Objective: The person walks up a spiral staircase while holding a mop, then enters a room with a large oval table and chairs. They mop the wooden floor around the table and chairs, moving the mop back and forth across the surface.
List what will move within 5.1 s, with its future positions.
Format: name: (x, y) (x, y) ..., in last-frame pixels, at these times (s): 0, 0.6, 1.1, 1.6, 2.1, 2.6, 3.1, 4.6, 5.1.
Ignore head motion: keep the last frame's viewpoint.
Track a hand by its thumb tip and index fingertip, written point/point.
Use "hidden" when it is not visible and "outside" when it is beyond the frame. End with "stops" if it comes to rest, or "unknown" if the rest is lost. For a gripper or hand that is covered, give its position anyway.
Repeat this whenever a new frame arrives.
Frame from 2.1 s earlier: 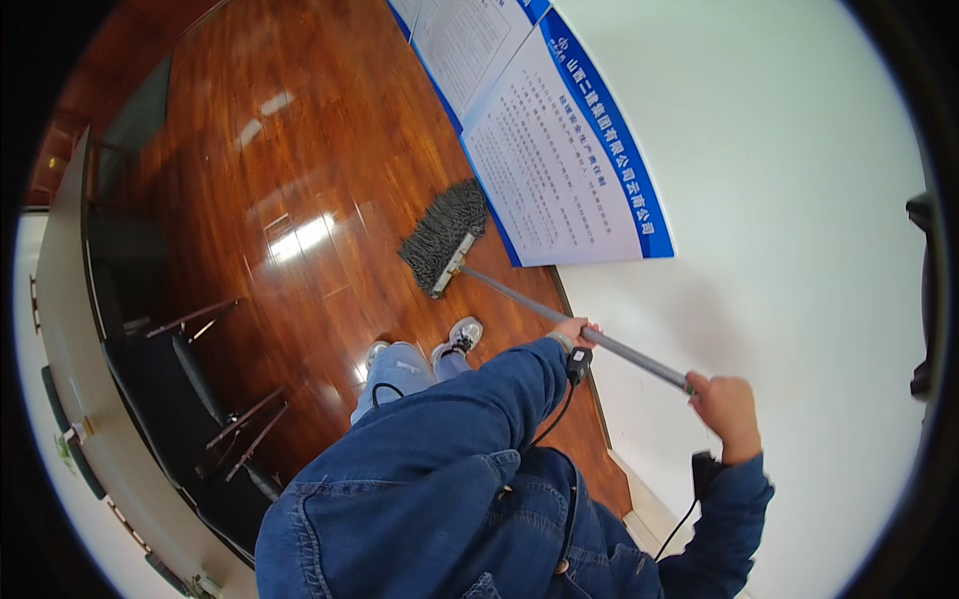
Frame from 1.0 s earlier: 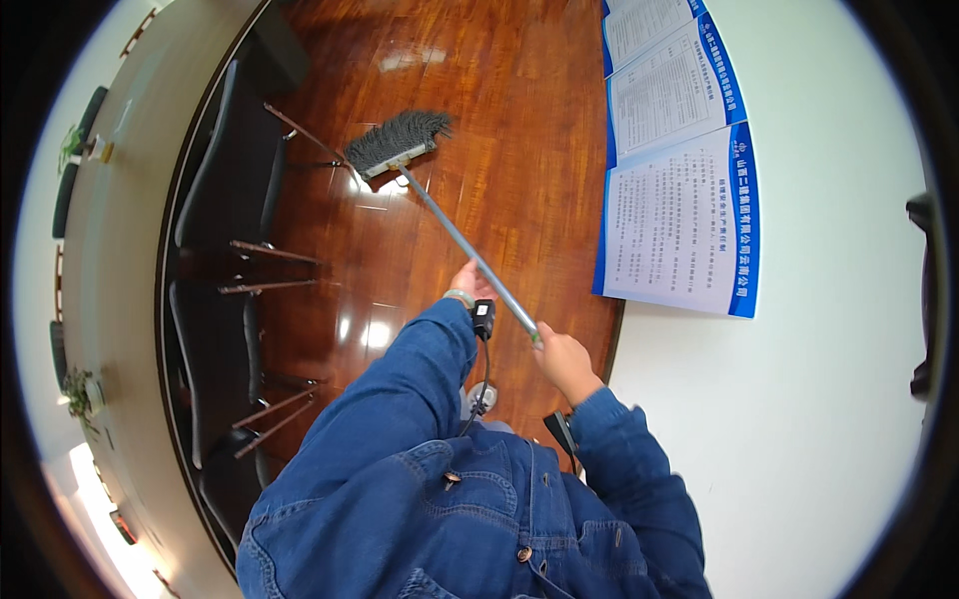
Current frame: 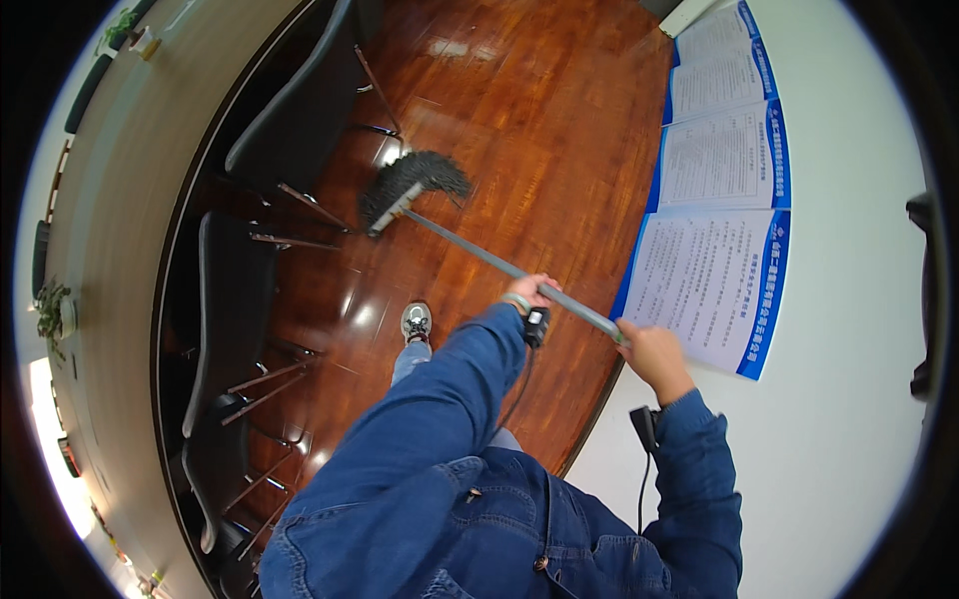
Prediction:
gray string mop with metal handle: (469, 247) (351, 186) (464, 262) (576, 390) (425, 385) (298, 353) (339, 389) (521, 417) (510, 493)
left hand: (542, 273)/(542, 277) (354, 250)/(359, 252) (500, 288)/(504, 299) (620, 381)/(623, 388) (489, 371)/(495, 377) (312, 424)/(317, 422) (367, 437)/(371, 438) (514, 450)/(510, 450) (498, 532)/(496, 532)
right hand: (621, 344)/(624, 334) (418, 222)/(417, 216) (597, 349)/(599, 339) (709, 479)/(708, 472) (596, 462)/(585, 452) (348, 379)/(345, 371) (454, 439)/(454, 426) (510, 512)/(516, 507) (493, 585)/(498, 580)

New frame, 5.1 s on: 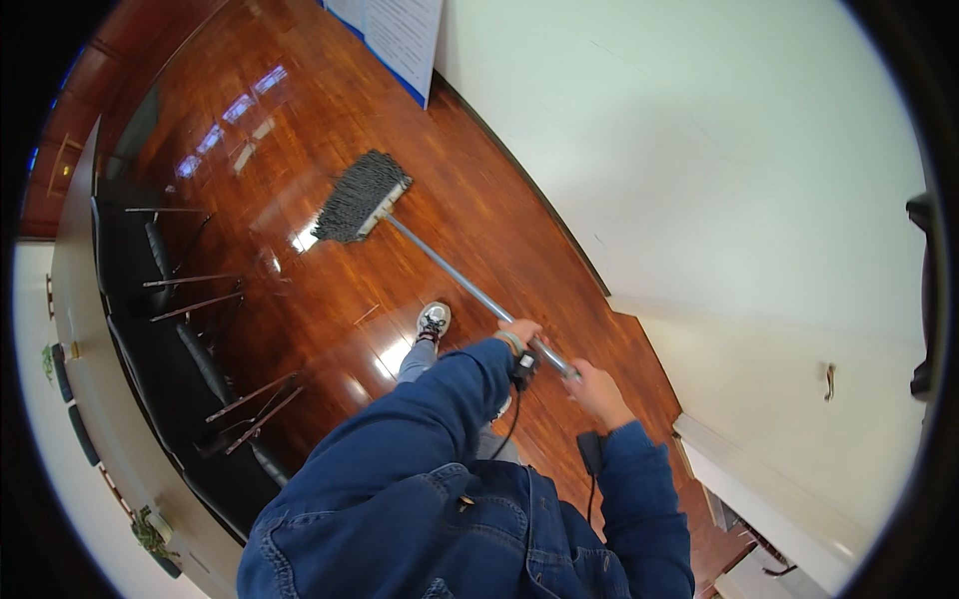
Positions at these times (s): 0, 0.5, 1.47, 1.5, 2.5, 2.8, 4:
gray string mop with metal handle: (444, 265) (502, 304) (472, 185) (483, 197) (601, 324) (562, 233) (673, 435)
left hand: (534, 325)/(532, 327) (572, 382)/(569, 381) (489, 274)/(496, 279) (504, 277)/(509, 284) (626, 351)/(626, 364) (531, 282)/(526, 279) (706, 433)/(708, 435)
right hand: (567, 381)/(571, 370) (597, 445)/(604, 431) (578, 274)/(577, 267) (592, 289)/(591, 282) (684, 447)/(685, 437) (627, 326)/(626, 324) (766, 489)/(764, 487)

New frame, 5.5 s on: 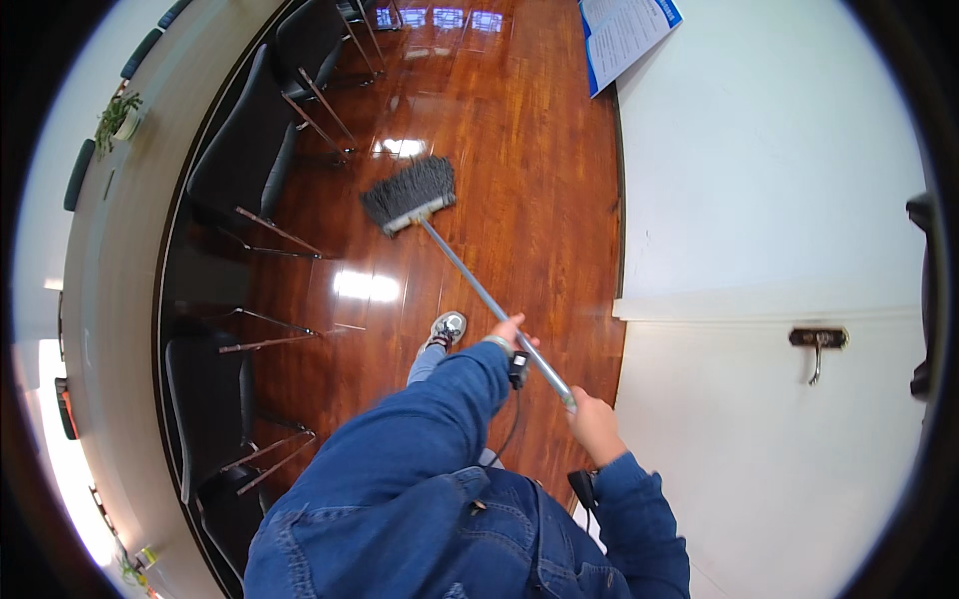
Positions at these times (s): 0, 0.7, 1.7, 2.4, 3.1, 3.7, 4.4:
gray string mop with metal handle: (469, 277) (422, 255) (296, 207) (442, 295) (425, 338) (262, 345) (410, 439)
left hand: (517, 318)/(522, 329) (503, 280)/(505, 283) (313, 306)/(316, 306) (508, 319)/(515, 329) (518, 326)/(526, 330) (321, 350)/(324, 352) (488, 460)/(487, 464)
right hand: (570, 405)/(573, 398) (557, 328)/(561, 324) (338, 222)/(339, 218) (591, 393)/(590, 378) (597, 407)/(592, 392) (342, 401)/(346, 388) (510, 562)/(512, 547)

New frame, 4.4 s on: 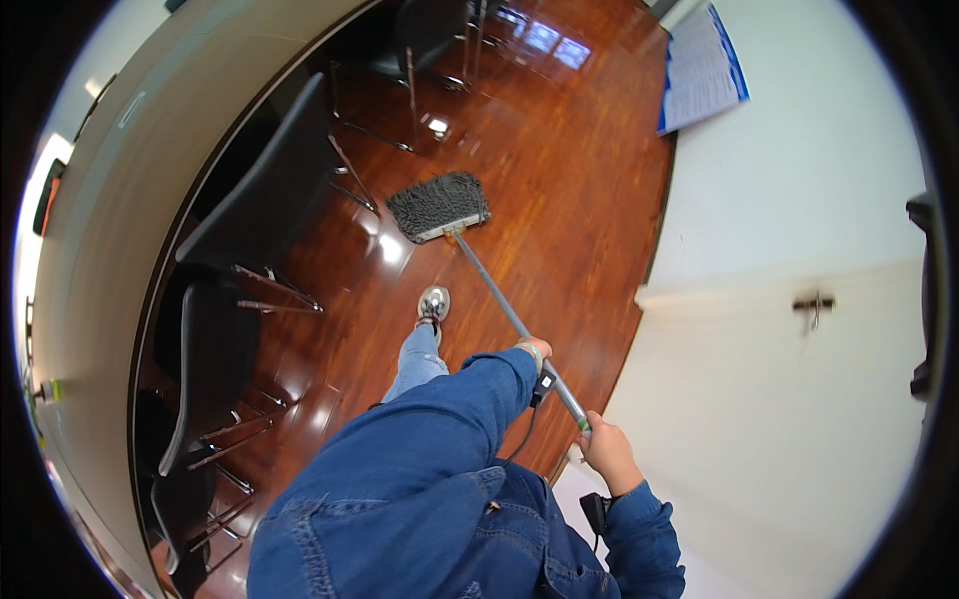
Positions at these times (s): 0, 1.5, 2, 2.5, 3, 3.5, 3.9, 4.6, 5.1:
gray string mop with metal handle: (494, 291) (302, 274) (437, 388) (521, 526) (556, 423) (613, 357) (557, 454) (608, 422) (604, 472)
left hand: (547, 350)/(543, 356) (300, 357)/(304, 358) (437, 424)/(441, 426) (522, 562)/(513, 567) (541, 458)/(539, 463) (531, 376)/(528, 381) (541, 497)/(526, 511) (580, 449)/(572, 447) (540, 482)/(533, 482)
right hand: (584, 439)/(589, 420) (348, 324)/(350, 317) (538, 480)/(543, 469) outside (546, 551)/(558, 545) (592, 450)/(595, 446) (532, 598)/(540, 592) (567, 527)/(573, 524) (553, 554)/(553, 551)

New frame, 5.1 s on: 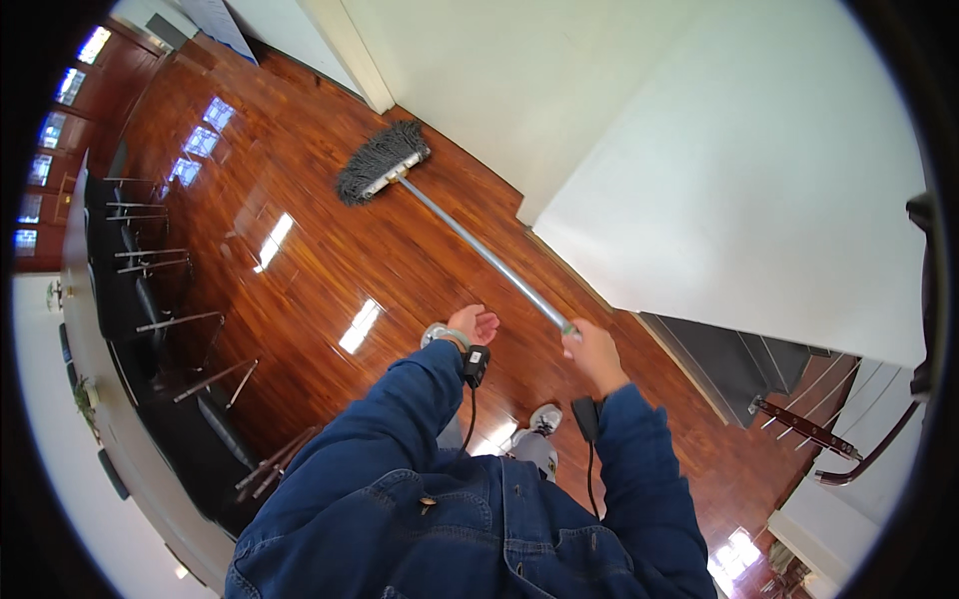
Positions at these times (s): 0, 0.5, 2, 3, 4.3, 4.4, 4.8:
gray string mop with metal handle: (458, 229) (622, 400) (434, 455) (357, 513) (533, 493) (552, 496) (541, 531)
left hand: (479, 303)/(484, 307) (657, 408)/(662, 416) (494, 414)/(499, 411) (377, 474)/(379, 470) (561, 441)/(581, 423) (587, 430)/(599, 422) (568, 470)/(571, 469)
right hand: (568, 337)/(571, 331) (738, 514)/(741, 497) (598, 491)/(591, 480) (393, 504)/(390, 501) (697, 501)/(685, 499) (716, 505)/(703, 506) (660, 534)/(650, 536)

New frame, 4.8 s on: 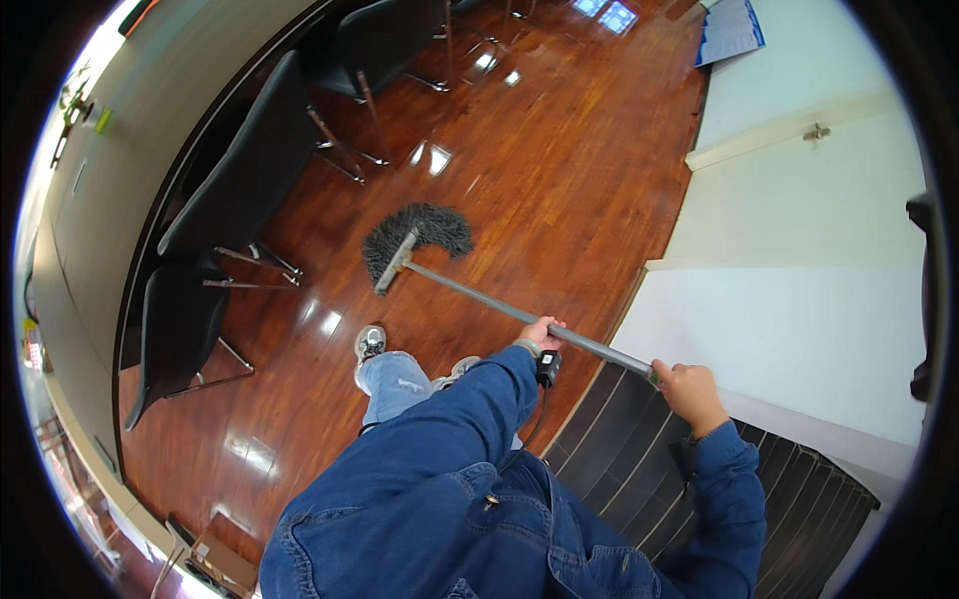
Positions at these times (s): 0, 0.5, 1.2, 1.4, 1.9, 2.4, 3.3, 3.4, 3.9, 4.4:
gray string mop with metal handle: (487, 301) (317, 235) (344, 268) (425, 385) (467, 457) (287, 407) (313, 464) (346, 495) (423, 555) (464, 441)
left hand: (549, 316)/(550, 319) (331, 308)/(338, 309) (377, 347)/(381, 349) (466, 392)/(472, 397) (533, 461)/(533, 465) (350, 406)/(352, 407) (353, 462)/(357, 464) (394, 507)/(396, 508) (430, 587)/(426, 589) (457, 463)/(455, 464)
right hand: (662, 382)/(661, 371) (409, 296)/(409, 291) (458, 359)/(465, 350) (541, 489)/(544, 481) (607, 553)/(607, 549) (405, 489)/(404, 488) (384, 545)/(389, 541) (415, 583)/(421, 580) outside (454, 541)/(461, 541)

